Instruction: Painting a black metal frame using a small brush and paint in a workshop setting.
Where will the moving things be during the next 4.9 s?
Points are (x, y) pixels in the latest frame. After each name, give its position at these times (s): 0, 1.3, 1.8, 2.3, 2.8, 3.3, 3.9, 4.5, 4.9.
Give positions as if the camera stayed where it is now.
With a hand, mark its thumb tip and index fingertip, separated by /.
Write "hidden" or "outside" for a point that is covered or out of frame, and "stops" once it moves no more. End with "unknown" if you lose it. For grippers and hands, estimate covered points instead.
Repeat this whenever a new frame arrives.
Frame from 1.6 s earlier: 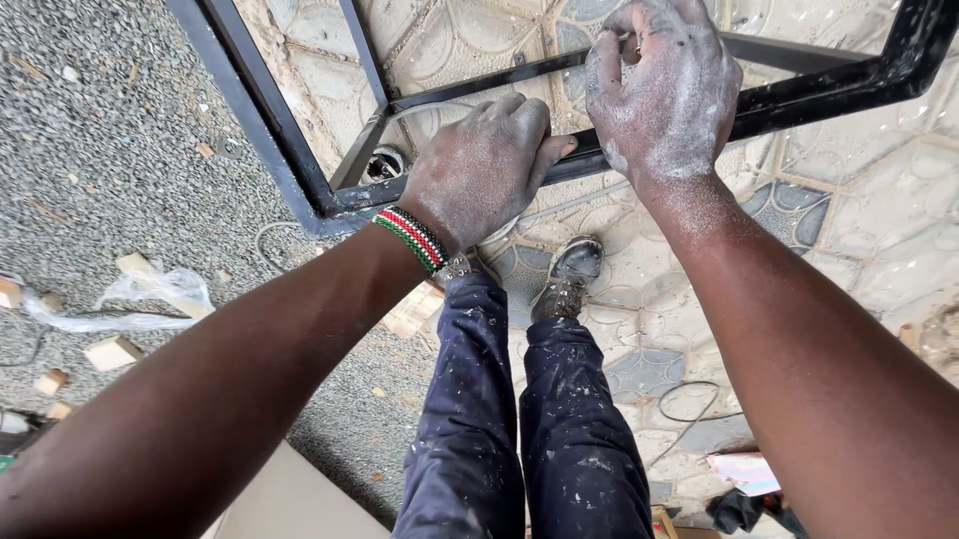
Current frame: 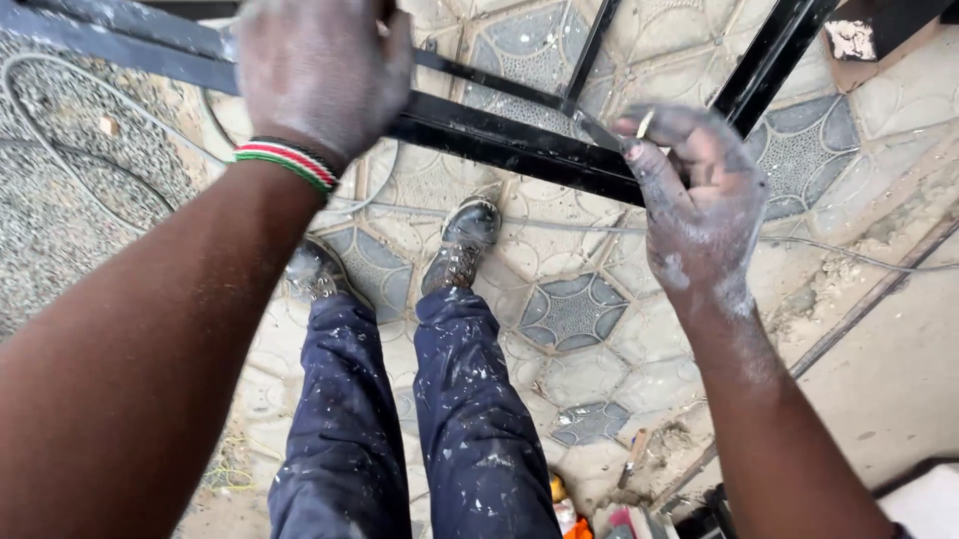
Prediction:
small thin wooden stick: (644, 124) (593, 177) (611, 184) (640, 95) (734, 72) (775, 92) (810, 109) stops
right hand: (629, 138)/(656, 94) (608, 150)/(575, 153) (649, 175)/(608, 160) (625, 98)/(627, 82) (737, 68)/(742, 57) (782, 105)/(799, 104) (773, 133)/(802, 107) (774, 135)/(802, 110) (772, 146)/(798, 112)

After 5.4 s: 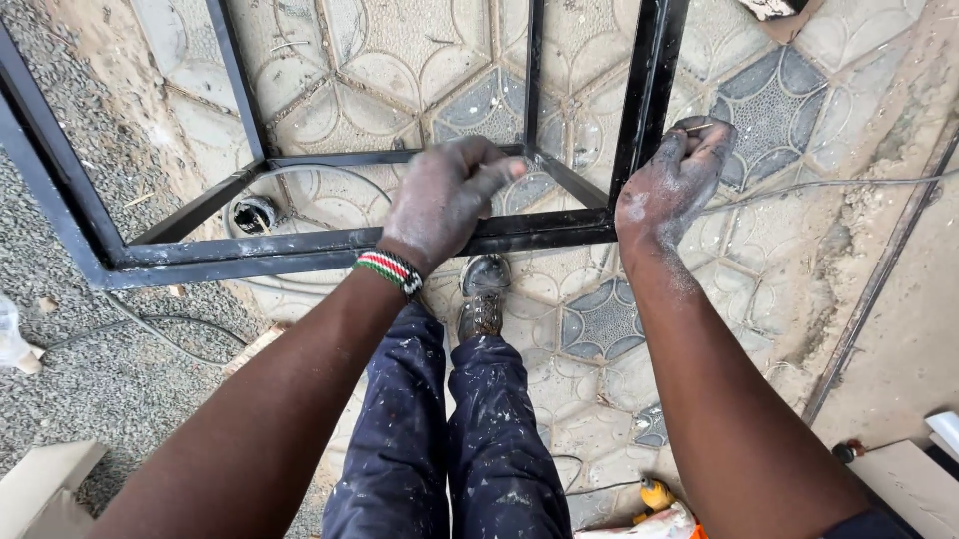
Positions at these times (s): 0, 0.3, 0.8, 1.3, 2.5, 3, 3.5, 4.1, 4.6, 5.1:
small thin wooden stick: (698, 127) (691, 131) (689, 132) (699, 131) (709, 126) (598, 192) (508, 167) stops
left hand: (523, 177)/(510, 172) (527, 227)/(519, 200) (555, 222)/(519, 203) (470, 236)/(456, 221) (439, 198)/(424, 205) (432, 235)/(419, 227) (427, 232)/(448, 223) (411, 246)/(428, 240) (410, 205)/(418, 210) (421, 186)/(422, 177)
right hand: (684, 136)/(679, 131) (678, 134)/(675, 131) (674, 135)/(670, 134) (678, 143)/(677, 137) (691, 146)/(703, 132) (588, 191)/(592, 187) (499, 170)/(507, 162) stops

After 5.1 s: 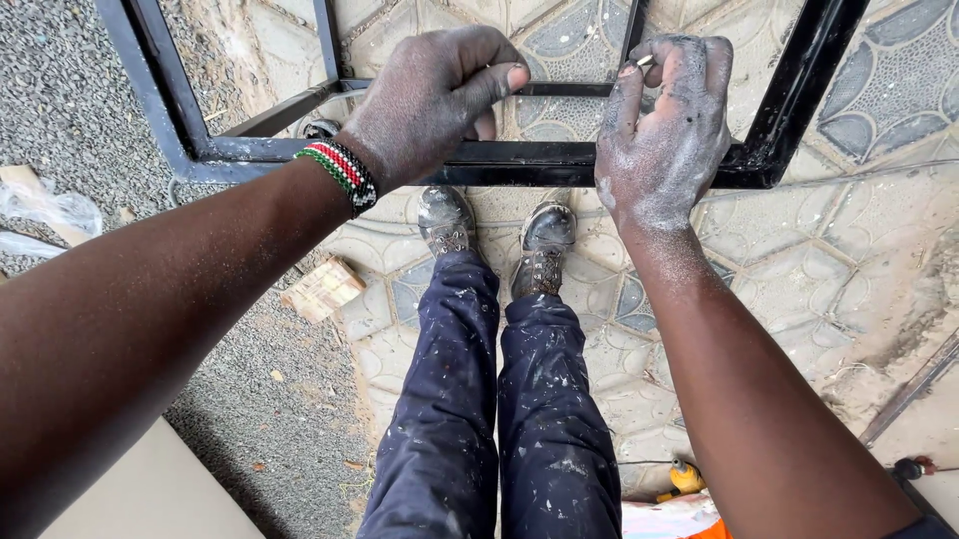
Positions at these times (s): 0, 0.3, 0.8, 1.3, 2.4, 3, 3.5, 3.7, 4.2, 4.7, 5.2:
left hand: (526, 80)/(526, 72) (504, 120)/(547, 83) (534, 149)/(504, 141) (514, 152)/(547, 157) (551, 115)/(556, 120) (521, 180)/(524, 145) (540, 152)/(515, 142) (565, 127)/(508, 143) (526, 76)/(489, 115) (525, 70)/(493, 91) (531, 70)/(505, 67)

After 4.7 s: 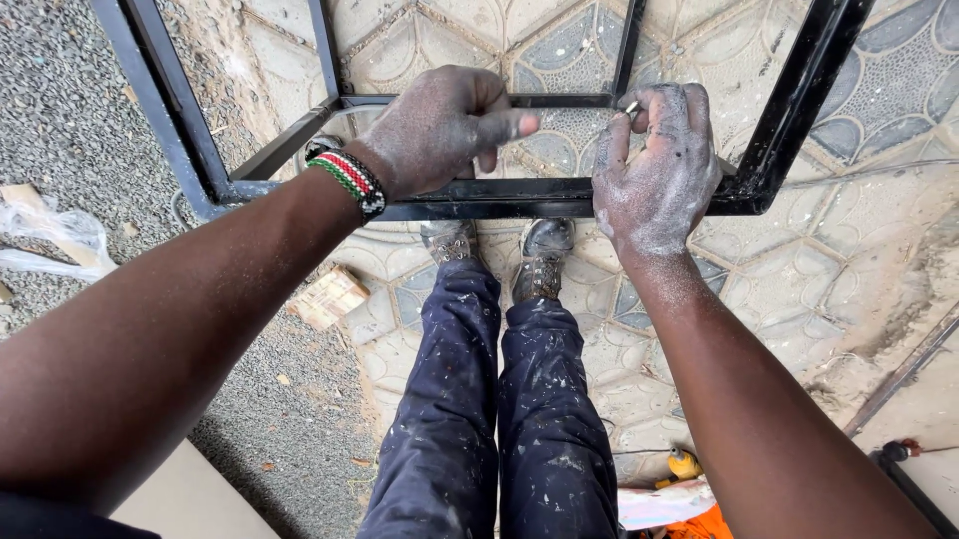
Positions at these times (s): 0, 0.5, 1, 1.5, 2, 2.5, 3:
left hand: (530, 122)/(501, 140) (535, 119)/(511, 116) (527, 83)/(529, 109) (545, 167)/(541, 156) (531, 195)/(532, 180) (558, 184)/(529, 184) (533, 188)/(524, 187)

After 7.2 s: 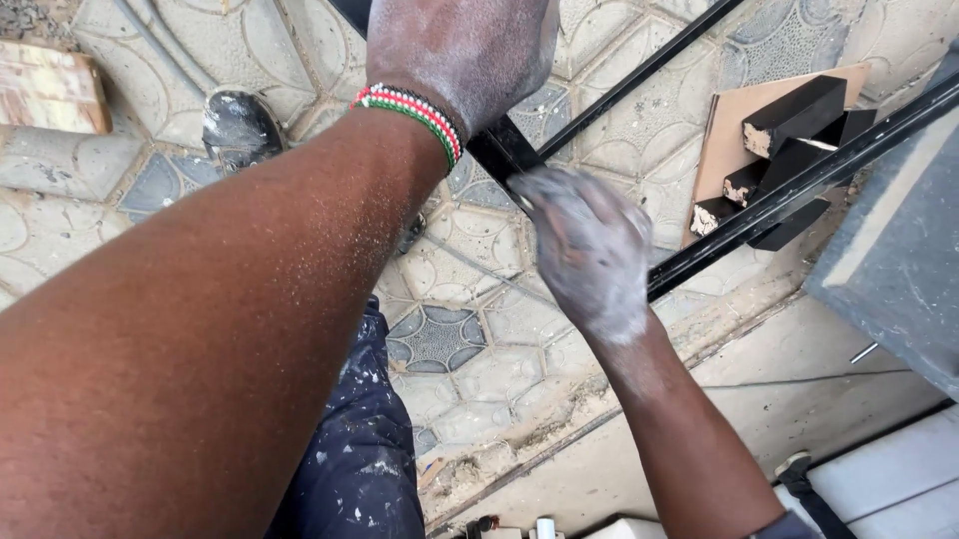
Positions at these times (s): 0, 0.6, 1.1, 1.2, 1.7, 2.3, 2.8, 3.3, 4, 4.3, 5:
small thin wooden stick: (526, 204) (561, 192) (576, 225) (564, 210) (527, 174) (664, 181) (652, 180) (646, 179) (642, 176) (636, 176) (629, 177)
right hand: (538, 194)/(525, 195) (555, 187)/(550, 189) (583, 221)/(573, 214) (566, 205)/(554, 202) (538, 171)/(526, 171) (655, 171)/(648, 189) (646, 174)/(637, 192) (634, 181)/(632, 188) (627, 173)/(626, 192) (622, 177)/(625, 195) (617, 177)/(619, 193)

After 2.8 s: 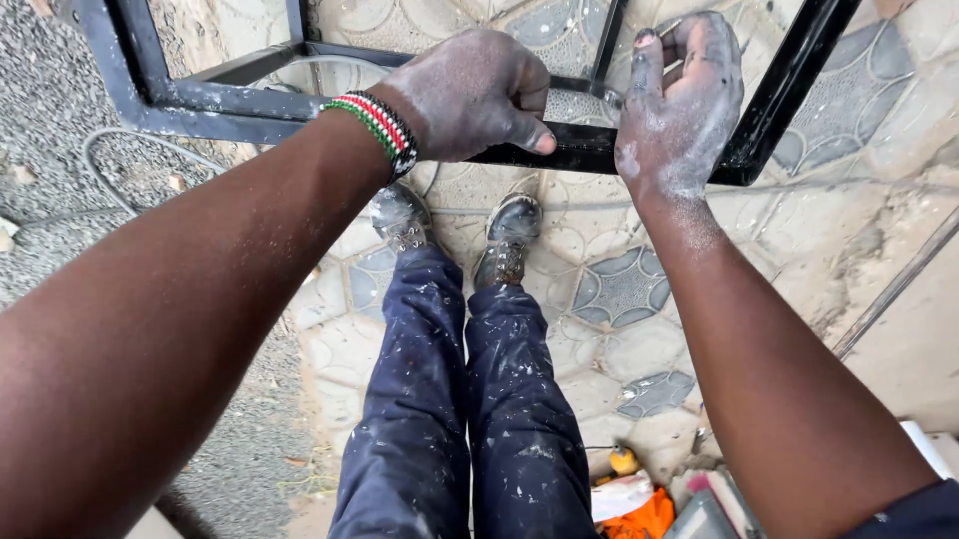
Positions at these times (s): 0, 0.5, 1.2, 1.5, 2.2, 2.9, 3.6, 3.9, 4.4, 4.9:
small thin wooden stick: (667, 31) (665, 33) (661, 32) (656, 37) (652, 42) (651, 45) (647, 39) (646, 35) hidden hidden
left hand: (549, 151)/(515, 130) (565, 102)/(511, 120) (537, 124)/(534, 116) (566, 91)/(509, 96) (557, 83)/(519, 117) (585, 90)/(538, 111) (578, 73)/(585, 73) (560, 152)/(548, 132) (480, 79)/(490, 127) (383, 233)/(402, 226)
right hand: (653, 34)/(662, 54) (652, 46)/(655, 55) (643, 43)/(654, 62) (642, 50)/(655, 65) (639, 53)/(650, 67) (639, 56)/(649, 67) (634, 51)/(645, 67) (632, 49)/(645, 65) (631, 49)/(643, 61) (582, 57)/(598, 30)

